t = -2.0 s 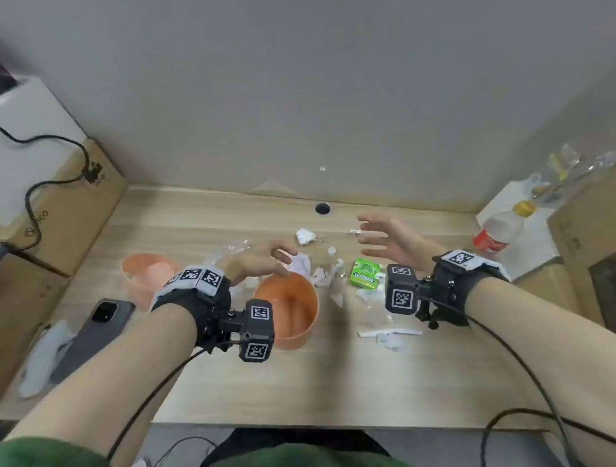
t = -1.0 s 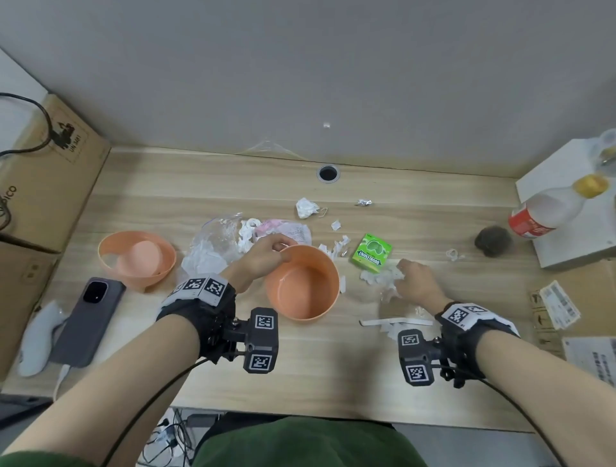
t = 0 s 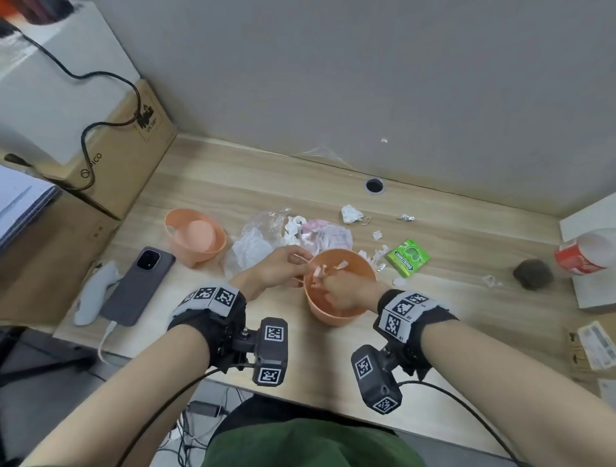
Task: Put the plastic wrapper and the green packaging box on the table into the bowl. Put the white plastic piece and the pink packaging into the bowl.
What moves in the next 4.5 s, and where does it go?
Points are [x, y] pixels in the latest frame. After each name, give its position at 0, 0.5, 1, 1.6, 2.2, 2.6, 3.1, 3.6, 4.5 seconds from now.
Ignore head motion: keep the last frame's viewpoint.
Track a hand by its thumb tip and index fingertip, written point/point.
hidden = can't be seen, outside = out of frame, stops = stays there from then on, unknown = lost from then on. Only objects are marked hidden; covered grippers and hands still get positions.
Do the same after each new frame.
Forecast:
orange plastic bowl: [337, 287] [337, 284] [344, 279] [319, 281] [327, 276] [331, 280] [318, 276] [325, 266] [320, 261]
green packaging box: [407, 257] [407, 257] [407, 257] [396, 245] [409, 246] [346, 235] [313, 262] stops
white plastic strip: [410, 333] [410, 333] [410, 333] [410, 333] [410, 333] [410, 333] [410, 333] [374, 303] [391, 251]
left hand: [313, 267]/[313, 261] [316, 258]/[316, 255] [316, 258]/[326, 243] [288, 264]/[302, 249] [302, 252]/[314, 242] [309, 251]/[315, 244] [290, 257]/[299, 246] [298, 249]/[307, 239] [293, 244]/[302, 235]
right hand: [325, 296]/[318, 286] [345, 287]/[332, 290] [394, 232]/[391, 219] [348, 262]/[382, 236] [409, 257]/[408, 239] [350, 236]/[346, 212] [396, 281]/[392, 267] [396, 301]/[397, 285] [394, 254]/[391, 248]

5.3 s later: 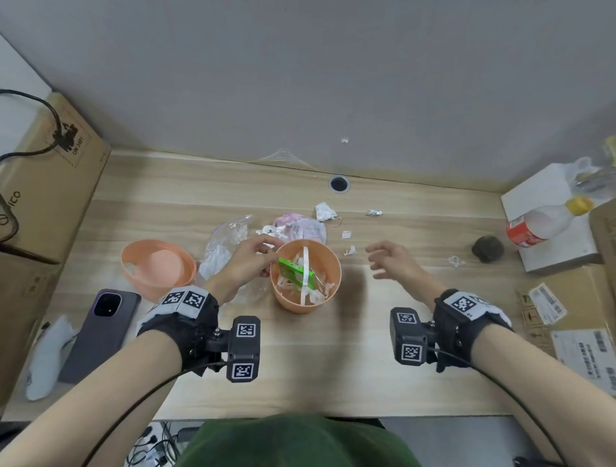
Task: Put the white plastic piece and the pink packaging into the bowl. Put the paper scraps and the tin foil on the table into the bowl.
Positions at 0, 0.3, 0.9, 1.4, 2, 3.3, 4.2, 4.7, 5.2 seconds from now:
orange plastic bowl: [305, 275] [305, 271] [293, 273] [301, 273] [305, 274] [296, 261] [300, 257] [301, 267] [314, 275]
pink packaging: [301, 228] [301, 228] [296, 230] [349, 205] [296, 281] [300, 291] stops
small white paper wad: [325, 212] [325, 212] [317, 210] hidden hidden [297, 274] stops
small tin foil scrap: [374, 213] [374, 213] [374, 213] [374, 213] [374, 213] hidden [356, 253] [345, 253] [345, 233]
left hand: [275, 258]/[283, 247] [273, 256]/[284, 247] [265, 261]/[273, 252] [273, 258]/[283, 248] [279, 265]/[286, 250] [270, 249]/[277, 239] [277, 246]/[284, 236] [273, 256]/[280, 246] [285, 256]/[297, 247]
right hand: [374, 258]/[366, 252] [388, 263]/[396, 255] [298, 239]/[307, 213] [360, 209]/[354, 199] [303, 287]/[294, 270] [334, 212]/[345, 190] [366, 248]/[351, 234] [347, 257]/[339, 247] [345, 234]/[345, 232]

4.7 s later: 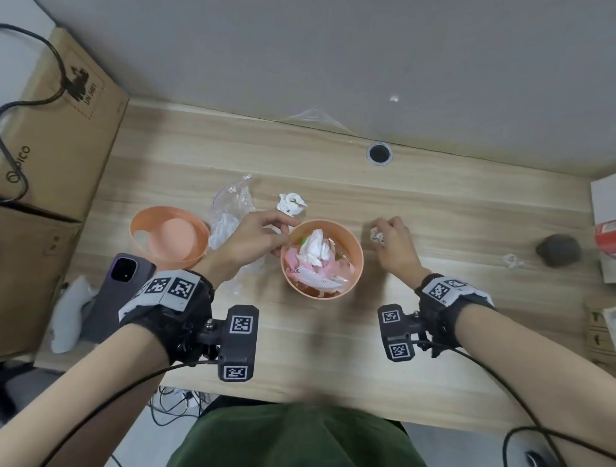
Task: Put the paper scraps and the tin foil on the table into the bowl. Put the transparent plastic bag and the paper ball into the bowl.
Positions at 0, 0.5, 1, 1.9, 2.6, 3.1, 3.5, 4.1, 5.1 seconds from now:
orange plastic bowl: [321, 259] [335, 270] [341, 273] [345, 272] [326, 282] [307, 293] [298, 294] [298, 294] [268, 307]
transparent plastic bag: [230, 212] [230, 212] [230, 212] [230, 212] [230, 212] [230, 212] [230, 212] [276, 214] [285, 284]
left hand: [291, 240]/[300, 229] [305, 242]/[319, 232] [305, 243]/[322, 233] [315, 240]/[328, 234] [296, 254]/[307, 243] [274, 270]/[287, 255] [223, 263]/[225, 267] [218, 266]/[217, 272] [251, 259]/[265, 259]
right hand: [378, 243]/[370, 230] [378, 227]/[380, 225] [424, 244]/[414, 239] [394, 264]/[388, 232] [375, 225]/[375, 223] [342, 232]/[333, 225] [254, 246]/[241, 207] [281, 213]/[276, 208] [274, 277]/[257, 259]

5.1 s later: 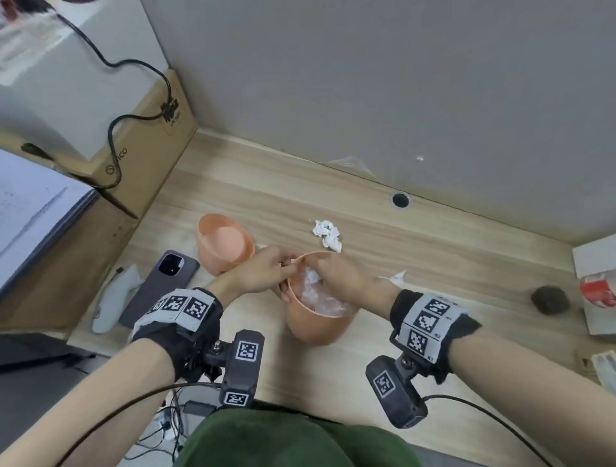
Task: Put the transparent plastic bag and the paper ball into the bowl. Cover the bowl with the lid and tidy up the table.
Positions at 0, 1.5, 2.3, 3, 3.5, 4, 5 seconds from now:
orange plastic bowl: [320, 300] [264, 296] [262, 295] [278, 290] [254, 298] [263, 303] [329, 298]
transparent plastic bag: [320, 294] [265, 301] stops
crumpled white paper ball: [327, 235] [327, 235] [307, 251] [283, 287] [385, 275] stops
crumpled foil bit with string: [289, 256] [289, 256] [289, 256] [289, 256] [289, 256] [301, 286] hidden
left hand: [306, 261]/[314, 265] [235, 286]/[250, 272] [229, 287]/[244, 273] [261, 275]/[264, 264] [230, 288]/[237, 273] [237, 296]/[245, 278] [225, 239]/[212, 231]
right hand: [319, 281]/[303, 266] [388, 268]/[400, 261] [302, 268]/[307, 240] [286, 291]/[276, 277] [323, 310]/[324, 299] [313, 268]/[315, 271] [324, 301]/[314, 299]

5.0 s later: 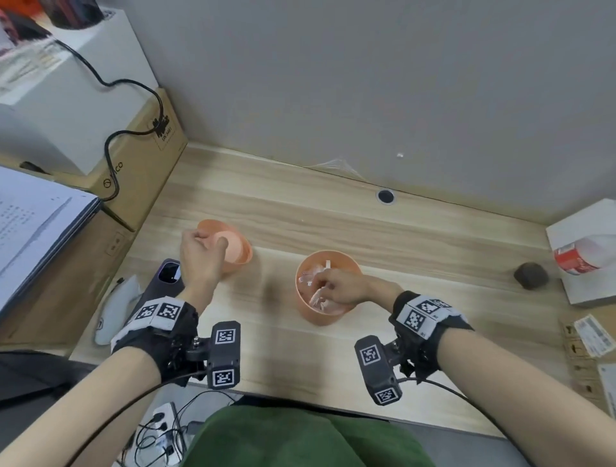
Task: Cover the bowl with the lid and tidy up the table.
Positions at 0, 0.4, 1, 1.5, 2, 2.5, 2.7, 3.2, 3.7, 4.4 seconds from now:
orange plastic bowl: [327, 287] [327, 287] [371, 259] [368, 270] [368, 270] [368, 270] [368, 270] [368, 270] [395, 268] [450, 242]
orange domed lid: [227, 245] [232, 238] [272, 225] [364, 198] [377, 222] [416, 271] [445, 268] [401, 252] [377, 246] [374, 259]
left hand: [223, 240]/[210, 234] [226, 247]/[206, 247] [264, 239]/[265, 231] [333, 222]/[341, 220] [356, 215]/[368, 214] [407, 234]/[433, 228] [355, 223]/[372, 211] [358, 232]/[365, 239] [362, 248]/[355, 241] [382, 281]/[380, 219]
right hand: [323, 291]/[313, 291] [355, 251]/[351, 248] [401, 258]/[398, 259] [413, 190]/[382, 198] [441, 221]/[405, 218] [440, 245]/[404, 250] [469, 255]/[446, 254] [430, 231]/[427, 236] [379, 229]/[386, 212] [380, 230]/[382, 217]

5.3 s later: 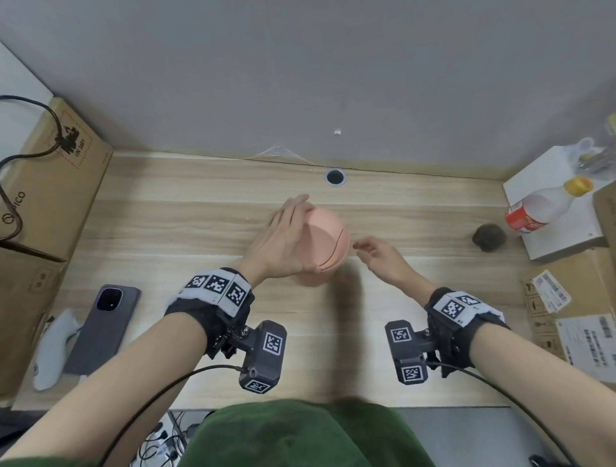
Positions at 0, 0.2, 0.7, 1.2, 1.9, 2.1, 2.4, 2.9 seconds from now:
orange domed lid: [322, 241] [322, 232] [327, 233] [334, 216] [328, 210] [327, 212] [327, 217] [337, 197]
left hand: [319, 273]/[310, 209] [317, 266]/[319, 205] [325, 262]/[332, 210] [347, 241]/[339, 192] [311, 234]/[325, 183] [307, 233]/[322, 184] [317, 233]/[319, 188] [327, 228]/[328, 168]
right hand: [359, 249]/[350, 246] [360, 280]/[353, 278] [354, 280]/[352, 282] [372, 263]/[372, 273] [339, 235]/[329, 240] [350, 238]/[327, 242] [348, 218]/[358, 204] [353, 207]/[357, 190]

